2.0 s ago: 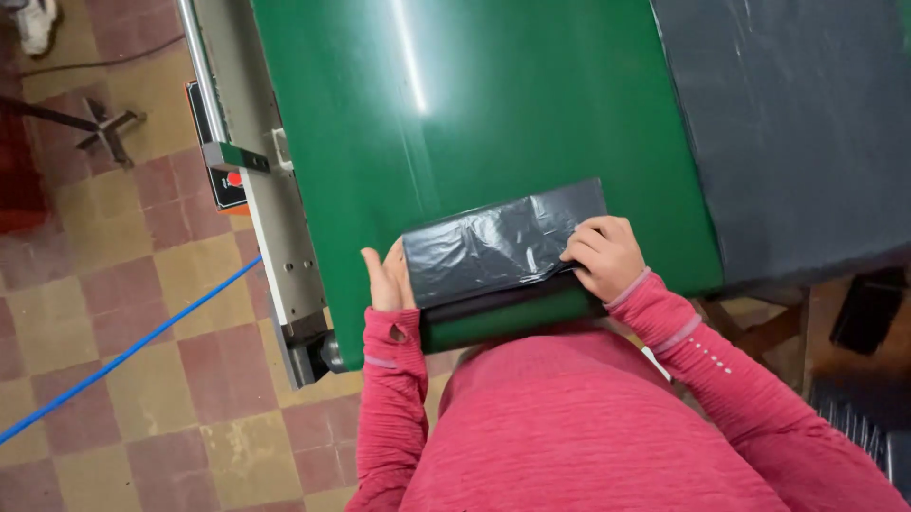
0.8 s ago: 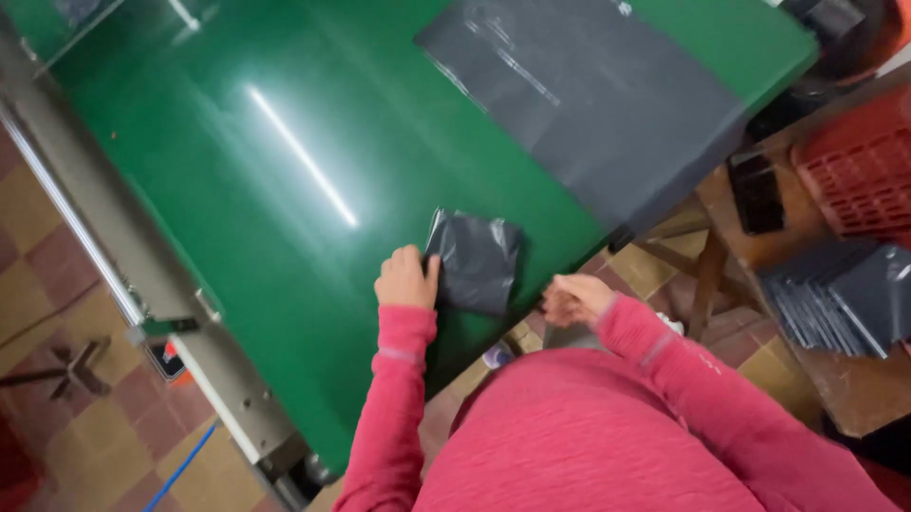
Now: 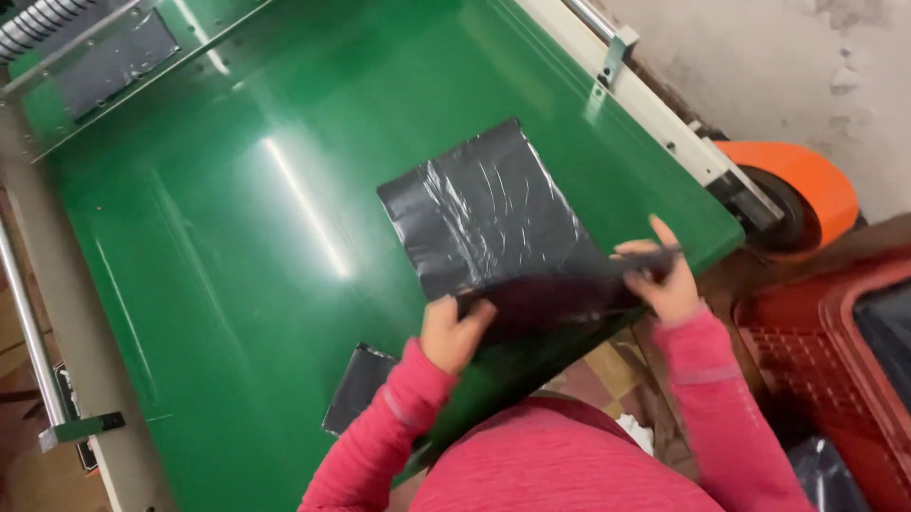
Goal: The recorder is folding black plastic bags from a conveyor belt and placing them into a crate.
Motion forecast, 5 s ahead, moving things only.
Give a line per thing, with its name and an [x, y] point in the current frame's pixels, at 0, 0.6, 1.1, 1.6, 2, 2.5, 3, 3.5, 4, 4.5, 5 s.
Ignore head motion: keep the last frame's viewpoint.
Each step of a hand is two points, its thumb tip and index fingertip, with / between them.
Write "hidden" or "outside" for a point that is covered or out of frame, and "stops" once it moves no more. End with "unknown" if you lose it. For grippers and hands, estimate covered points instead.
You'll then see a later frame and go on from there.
black plastic bag: [359, 391] [359, 391] [359, 391] [359, 391] [359, 391] [359, 391] [359, 391] [424, 333] [511, 350] [796, 423] [781, 420]
black plastic bag: [505, 235] [464, 159] [437, 160] [473, 191] [487, 252] [528, 267] [432, 335] [400, 333] [534, 360] [816, 422] [796, 417]
left hand: [489, 307]/[487, 303] [389, 180]/[381, 186] [361, 212]/[410, 206] [462, 286]/[456, 259] [481, 241]/[488, 270] [504, 252]/[478, 241] [423, 321]/[402, 303] [396, 314]/[368, 303] [499, 357]/[502, 338] [759, 419]/[763, 397] [781, 385]/[751, 364]
right hand: [628, 277]/[652, 223] [480, 128]/[473, 94] [495, 167]/[489, 157] [516, 243]/[507, 228] [521, 312]/[518, 310] [569, 277]/[563, 263] [481, 315]/[485, 273] [441, 333]/[447, 311] [535, 357]/[529, 322] [837, 453]/[848, 446] [818, 439]/[804, 442]

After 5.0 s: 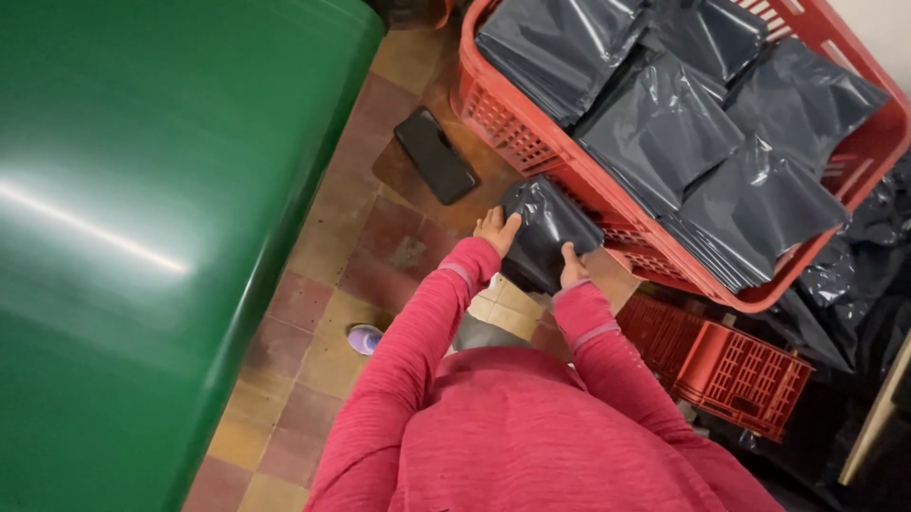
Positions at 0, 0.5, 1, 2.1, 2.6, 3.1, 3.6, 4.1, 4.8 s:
black plastic bag: [549, 232] [549, 255] [549, 255] [549, 255] [549, 255] hidden hidden hidden hidden
black plastic bag: hidden outside outside outside outside [18, 407] [78, 393] [68, 406] [196, 367]
left hand: [519, 216]/[500, 204] [327, 359]/[328, 336] outside outside outside outside outside outside [180, 456]/[176, 452]
right hand: [573, 240]/[575, 243] [503, 364]/[499, 360] [204, 397]/[212, 404] [132, 382]/[145, 359] [157, 430]/[144, 425] outside/[19, 319] outside [65, 407]/[26, 419] [225, 444]/[195, 450]

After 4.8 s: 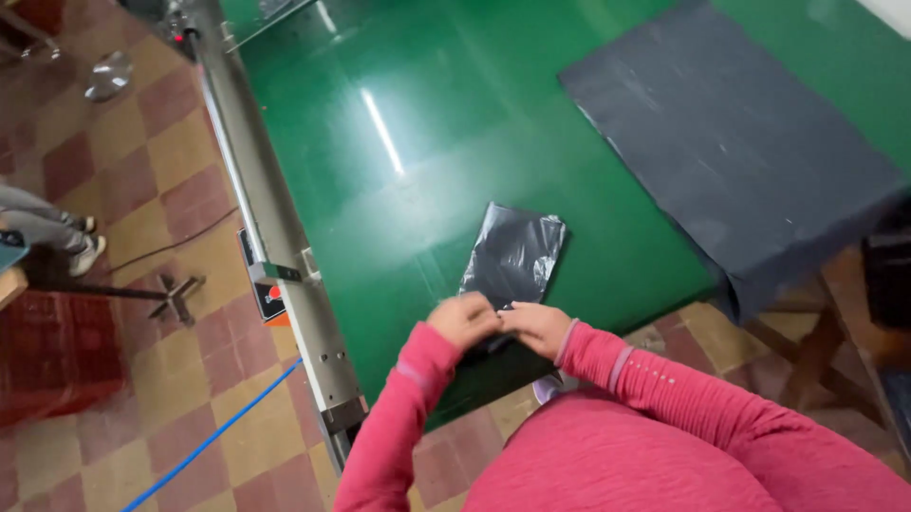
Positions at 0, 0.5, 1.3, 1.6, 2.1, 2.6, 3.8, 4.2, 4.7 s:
black plastic bag: [510, 270] [517, 296] [467, 246] [467, 246] [467, 246] [467, 246] [467, 246] [467, 246] [534, 134]
black plastic bag: [733, 149] [733, 149] [811, 59] outside outside outside outside outside [485, 67]
left hand: [496, 323]/[489, 319] [493, 293]/[479, 308] [720, 241]/[736, 223] [574, 50]/[570, 50] [558, 36]/[549, 39] [522, 69]/[550, 54] [658, 1]/[635, 14] outside/[639, 2] [490, 93]/[472, 103]
right hand: [513, 338]/[496, 327] [562, 302]/[558, 302] [750, 248]/[738, 245] [724, 31]/[716, 33] outside outside [723, 53]/[714, 53] [705, 23]/[703, 2] [539, 115]/[542, 99]

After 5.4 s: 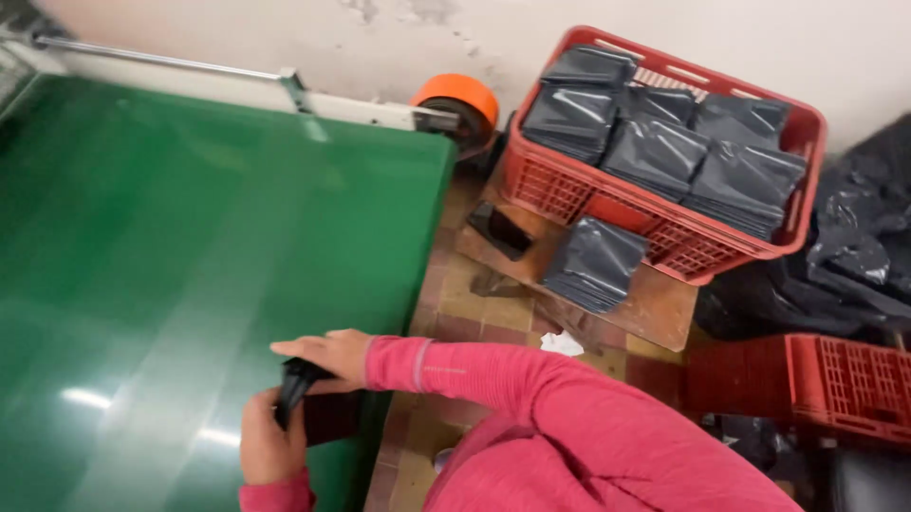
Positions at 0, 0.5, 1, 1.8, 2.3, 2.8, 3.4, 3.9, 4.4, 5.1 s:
black plastic bag: [313, 398] [658, 107] [624, 123] hidden hidden hidden hidden hidden hidden hidden
black plastic bag: [316, 398] [660, 103] [625, 120] hidden hidden hidden hidden hidden hidden hidden
black plastic bag: hidden hidden hidden [234, 431] [227, 424] [243, 464] [276, 489] [293, 474] [298, 465] [393, 426]
left hand: [296, 403]/[280, 395] [443, 317]/[431, 307] [448, 358]/[437, 356] [378, 495]/[354, 482] outside outside outside outside outside [373, 463]/[378, 466]
right hand: [313, 395]/[281, 347] [690, 100]/[697, 85] [642, 113]/[660, 104] [424, 385]/[419, 381] [393, 380]/[396, 374] [424, 449]/[411, 444] [202, 416]/[218, 407] [207, 427]/[186, 412] [326, 424]/[304, 432] [443, 455]/[420, 470]

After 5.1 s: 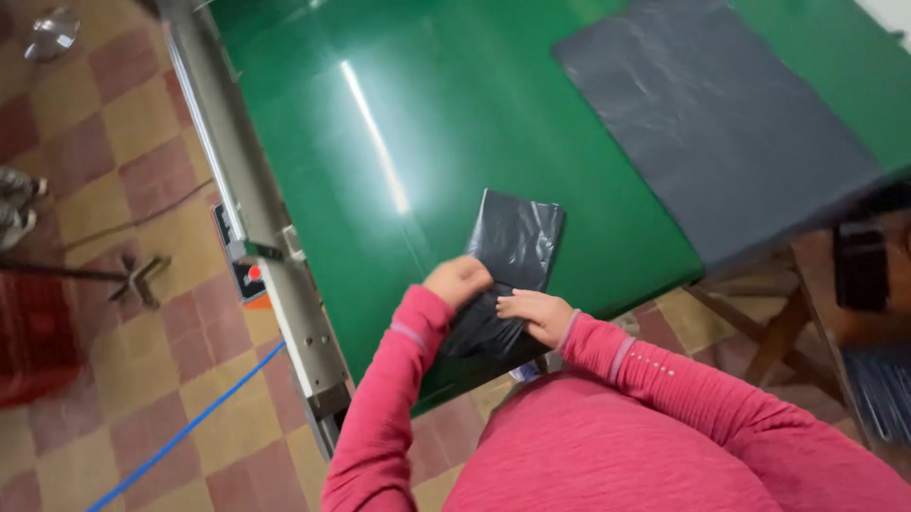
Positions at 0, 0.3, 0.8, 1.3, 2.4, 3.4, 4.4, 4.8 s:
black plastic bag: [505, 270] [507, 267] [438, 259] [438, 259] [438, 259] [438, 259] [475, 199] [477, 211]
black plastic bag: [712, 128] [712, 128] [672, 153] [665, 149] [593, 116] [650, 135] [457, 192] [466, 201]
left hand: [482, 277]/[481, 282] [473, 266]/[463, 277] [682, 298]/[704, 281] [663, 232]/[677, 216] [475, 113]/[520, 103] [606, 101]/[599, 131] [416, 190]/[396, 188] [443, 188]/[429, 183]
right hand: [520, 321]/[500, 312] [541, 274]/[531, 274] [688, 301]/[677, 296] [820, 193]/[817, 176] [650, 63]/[644, 50] [664, 166]/[656, 155] [472, 208]/[476, 186] [469, 208]/[483, 165]

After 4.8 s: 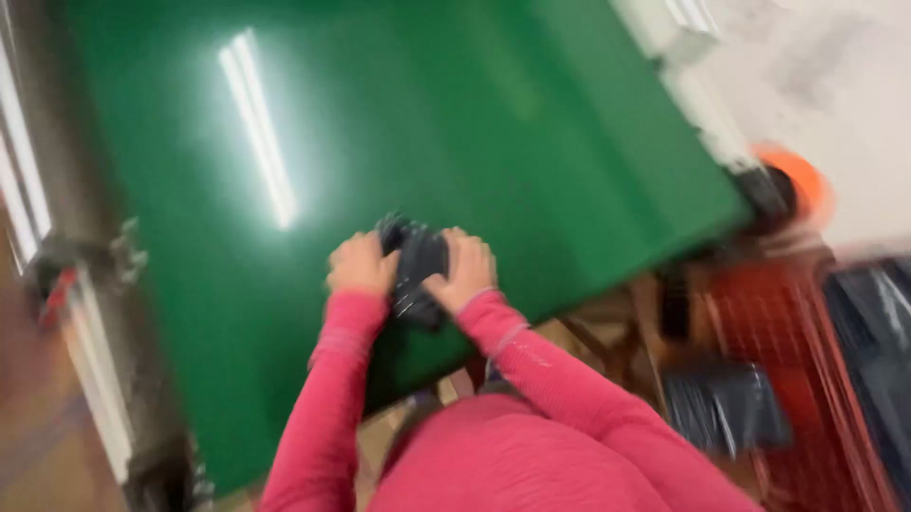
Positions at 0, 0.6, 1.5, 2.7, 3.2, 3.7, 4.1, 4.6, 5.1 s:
black plastic bag: [413, 270] [630, 261] hidden hidden hidden hidden hidden hidden hidden
black plastic bag: [417, 267] [709, 274] hidden hidden hidden hidden hidden hidden hidden
black plastic bag: hidden hidden [441, 31] [374, 278] [380, 301] [372, 311] [362, 337] [357, 334] [380, 346]
left hand: [395, 254]/[378, 246] [628, 286]/[632, 264] [617, 353]/[607, 368] [352, 407]/[353, 399] [378, 451]/[376, 432] [276, 369]/[263, 364] [255, 302]/[243, 299] [212, 322]/[280, 302] [311, 399]/[282, 367]
right hand: [427, 279]/[443, 233] [753, 305]/[754, 304] outside [482, 335]/[476, 335] [494, 381]/[508, 336] [510, 268]/[473, 293] [389, 256]/[386, 217] [411, 289]/[399, 280] [455, 358]/[436, 341]

